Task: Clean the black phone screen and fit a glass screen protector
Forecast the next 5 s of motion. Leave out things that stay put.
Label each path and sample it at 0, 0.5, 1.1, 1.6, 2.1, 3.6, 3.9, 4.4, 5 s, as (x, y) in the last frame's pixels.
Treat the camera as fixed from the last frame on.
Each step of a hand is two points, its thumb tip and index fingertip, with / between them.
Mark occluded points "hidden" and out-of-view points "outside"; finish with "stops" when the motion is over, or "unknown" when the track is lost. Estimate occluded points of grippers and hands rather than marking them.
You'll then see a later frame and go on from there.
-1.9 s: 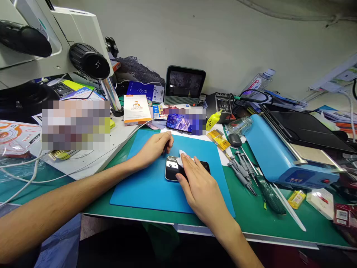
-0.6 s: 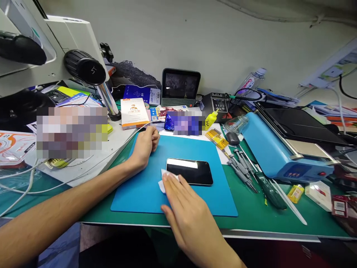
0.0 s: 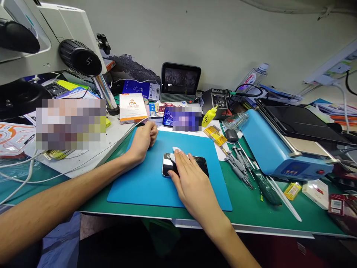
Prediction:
white cleaning wipe: (175, 153) (184, 157) (199, 167) (203, 156) (203, 156) (186, 156) (179, 151) (169, 151) (165, 171)
right hand: (172, 179)/(174, 159) (179, 183)/(178, 162) (194, 189)/(195, 165) (195, 182)/(199, 159) (195, 183)/(199, 160) (176, 187)/(182, 160) (169, 181)/(175, 157) (156, 182)/(165, 157) (152, 200)/(159, 170)

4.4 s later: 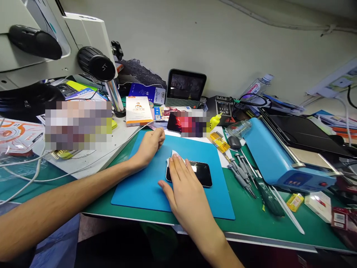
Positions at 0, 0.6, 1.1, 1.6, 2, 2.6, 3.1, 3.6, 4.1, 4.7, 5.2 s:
white cleaning wipe: (173, 156) (169, 176) (170, 171) (183, 156) (186, 159) (194, 170) (202, 182) (209, 179) (208, 167) (239, 166) (239, 160)
left hand: (165, 129)/(158, 141) (165, 129)/(158, 140) (165, 129)/(158, 141) (165, 129)/(158, 141) (165, 129)/(158, 141) (164, 129)/(158, 141) (165, 129)/(158, 141) (166, 129)/(159, 142) (166, 130)/(160, 143) (180, 155)/(176, 150) (172, 192)/(177, 154)
right hand: (160, 186)/(169, 162) (155, 204)/(164, 175) (160, 196)/(168, 169) (169, 186)/(177, 163) (175, 187)/(182, 165) (183, 196)/(190, 170) (193, 204)/(199, 177) (197, 204)/(207, 176) (203, 192)/(205, 170) (247, 164)/(240, 158) (205, 173)/(199, 168)

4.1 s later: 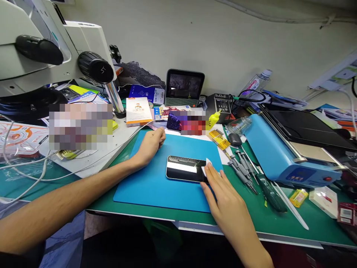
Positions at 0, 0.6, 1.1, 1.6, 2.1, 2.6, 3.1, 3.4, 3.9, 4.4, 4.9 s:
white cleaning wipe: (207, 165) (239, 163) (239, 157) stops
left hand: (165, 129)/(159, 142) (179, 152)/(175, 148) (172, 189)/(176, 152) (172, 184)/(170, 158) (173, 183)/(170, 158) stops
right hand: (203, 189)/(204, 167) (245, 159)/(239, 155) (204, 170)/(198, 165) (174, 157)/(173, 157) (174, 156)/(173, 157) (178, 152)/(173, 156) stops

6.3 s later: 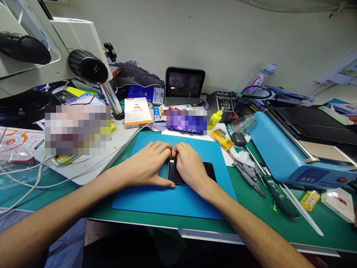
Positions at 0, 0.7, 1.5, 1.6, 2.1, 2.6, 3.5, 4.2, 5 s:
clear glass screen protector: (175, 173) (175, 173) (175, 173) (175, 173) (175, 173) (175, 173) (187, 155) (187, 138) (177, 146)
left hand: (175, 186)/(172, 159) (176, 187)/(173, 160) (175, 188)/(169, 159) (175, 188)/(169, 159) (176, 188)/(172, 158) (176, 185)/(174, 158) (175, 181)/(177, 159) (170, 138)/(169, 120) (134, 163)/(168, 174)
right hand: (181, 152)/(173, 157) (181, 153)/(175, 158) (178, 152)/(172, 158) (177, 152)/(172, 158) (180, 152)/(173, 157) (181, 151)/(175, 156) (194, 141)/(186, 136) (246, 170)/(240, 161) (249, 170)/(242, 161)

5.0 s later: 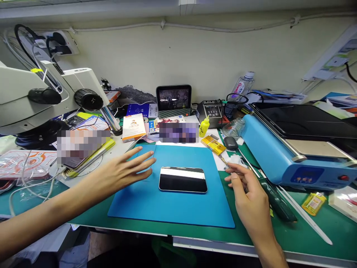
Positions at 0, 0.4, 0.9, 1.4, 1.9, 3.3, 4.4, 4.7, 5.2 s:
yellow squeeze bottle: (204, 127) (204, 127) (204, 127) (202, 128) (195, 151) (205, 158) (189, 161) (191, 160) (207, 139)
clear glass screen protector: (167, 154) (152, 157) (138, 151) stops
left hand: (126, 172)/(156, 180) (137, 173)/(153, 172) (177, 191)/(173, 170) (170, 187)/(165, 161) (166, 184)/(164, 163) stops
right hand: (232, 172)/(228, 163) (231, 171)/(225, 165) (215, 135)/(213, 128) (201, 129)/(205, 126) (196, 159)/(194, 148) (209, 163)/(201, 155) (193, 168)/(186, 158) (196, 166)/(189, 157) (208, 142)/(209, 130)

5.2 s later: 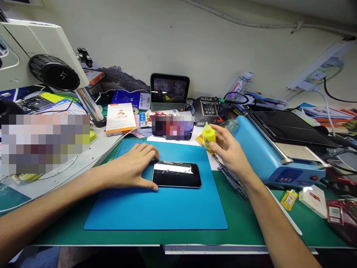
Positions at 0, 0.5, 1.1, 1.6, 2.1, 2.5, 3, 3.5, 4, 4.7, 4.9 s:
white cleaning wipe: hidden hidden (226, 159) (211, 163) (195, 180) (193, 172) (194, 179) (192, 176) (193, 183) (182, 165) (185, 184)
yellow squeeze bottle: (209, 138) (201, 122) (198, 124) stops
right hand: (208, 142)/(208, 128) (199, 126)/(201, 119) (228, 165)/(225, 159) (215, 175)/(213, 171) (199, 205)/(193, 182) (194, 186)/(188, 168) (201, 185)/(192, 179) (198, 181)/(192, 178) (198, 190)/(190, 185) (188, 171)/(181, 170) (189, 189)/(180, 182)

